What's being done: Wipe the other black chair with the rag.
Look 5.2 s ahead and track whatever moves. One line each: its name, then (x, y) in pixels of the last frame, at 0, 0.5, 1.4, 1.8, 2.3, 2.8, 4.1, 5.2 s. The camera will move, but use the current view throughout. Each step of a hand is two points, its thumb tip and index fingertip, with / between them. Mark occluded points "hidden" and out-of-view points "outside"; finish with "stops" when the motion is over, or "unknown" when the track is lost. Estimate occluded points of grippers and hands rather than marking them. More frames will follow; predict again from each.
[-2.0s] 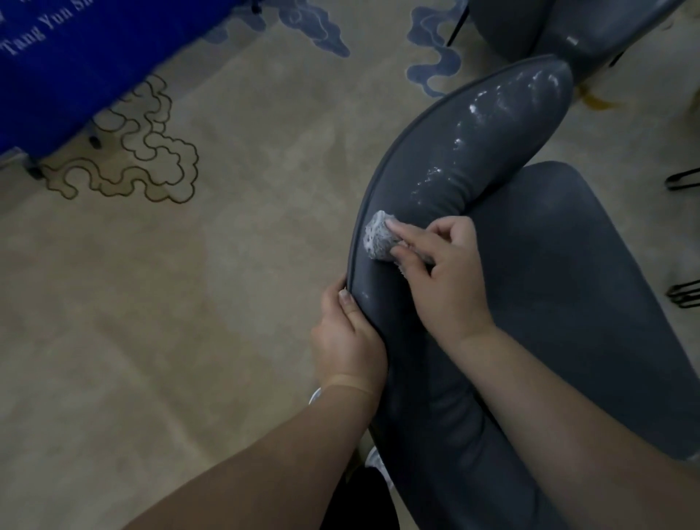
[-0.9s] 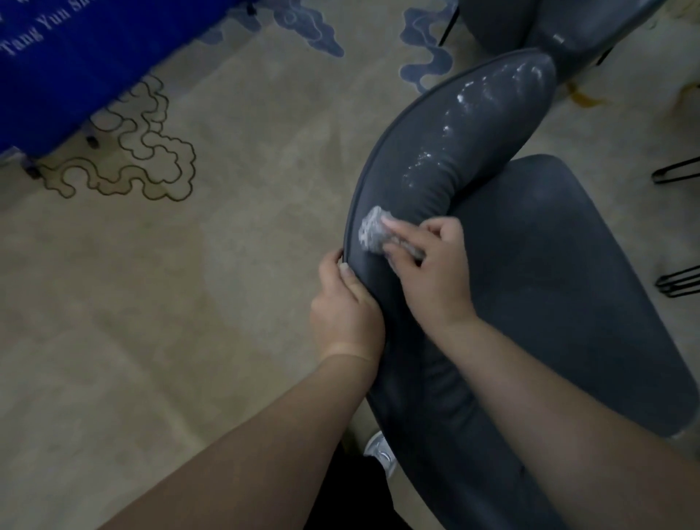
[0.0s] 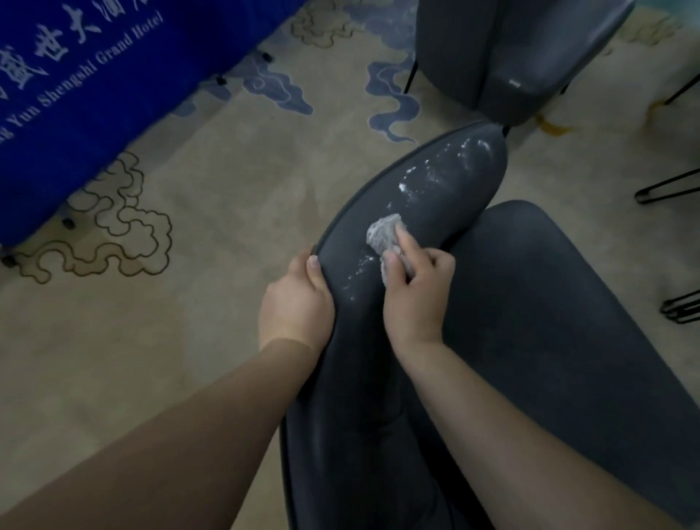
grey rag: (386, 237) (350, 265) (353, 304) (356, 303) (357, 302) (374, 245) (406, 184) (423, 181)
left hand: (309, 256)/(314, 246) (303, 260)/(313, 252) (301, 259)/(311, 250) (322, 262)/(317, 228) (329, 264)/(327, 215) (359, 210)/(371, 162) (391, 181)/(440, 152) (471, 125)/(506, 115)
right hand: (391, 250)/(399, 220) (360, 286)/(362, 250) (356, 331)/(366, 290) (360, 325)/(373, 287) (356, 322)/(373, 286) (368, 263)/(395, 234) (392, 200)/(421, 179) (407, 192)/(442, 180)

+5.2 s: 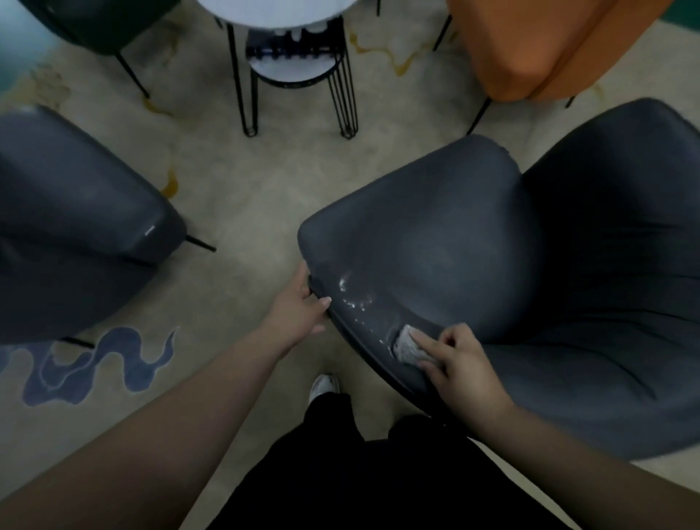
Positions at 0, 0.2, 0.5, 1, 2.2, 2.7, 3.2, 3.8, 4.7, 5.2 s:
grey rag: (410, 346) (385, 325) (381, 318) (371, 299) (354, 264) (352, 277) (355, 299) (388, 324) (369, 306) (358, 296)
left hand: (326, 298)/(302, 263) (329, 301)/(321, 262) (329, 304)/(318, 260) (328, 306)/(317, 261) (331, 308)/(319, 263) (330, 305)/(319, 261) (331, 303)/(318, 260) (332, 300)/(320, 260) (325, 300)/(317, 262) (318, 293)/(310, 257)
right hand: (422, 361)/(411, 329) (396, 342)/(388, 309) (388, 337)/(386, 306) (376, 314)/(377, 288) (358, 264)/(356, 254) (359, 285)/(357, 263) (367, 308)/(373, 289) (398, 339)/(395, 310) unknown

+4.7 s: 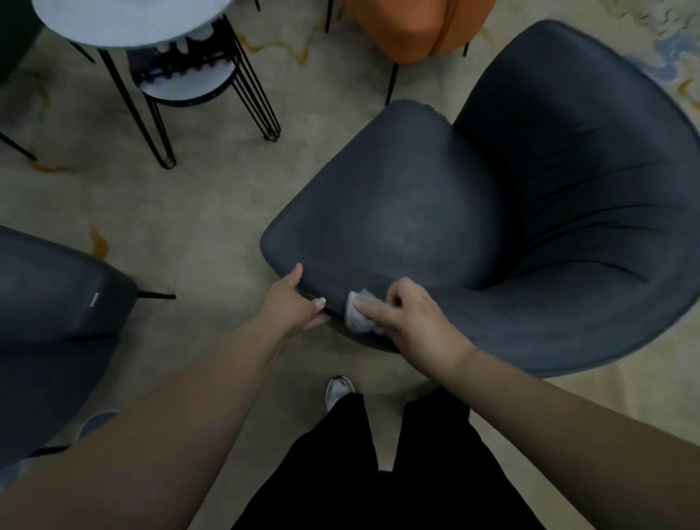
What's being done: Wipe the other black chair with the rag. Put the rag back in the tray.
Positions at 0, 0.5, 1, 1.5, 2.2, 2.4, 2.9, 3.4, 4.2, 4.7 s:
grey rag: (370, 289) (356, 284) (394, 231) (290, 213) outside outside outside outside outside outside
left hand: (321, 300)/(297, 266) (312, 295)/(289, 264) (258, 292)/(239, 256) (144, 314)/(122, 269) outside outside outside outside outside outside

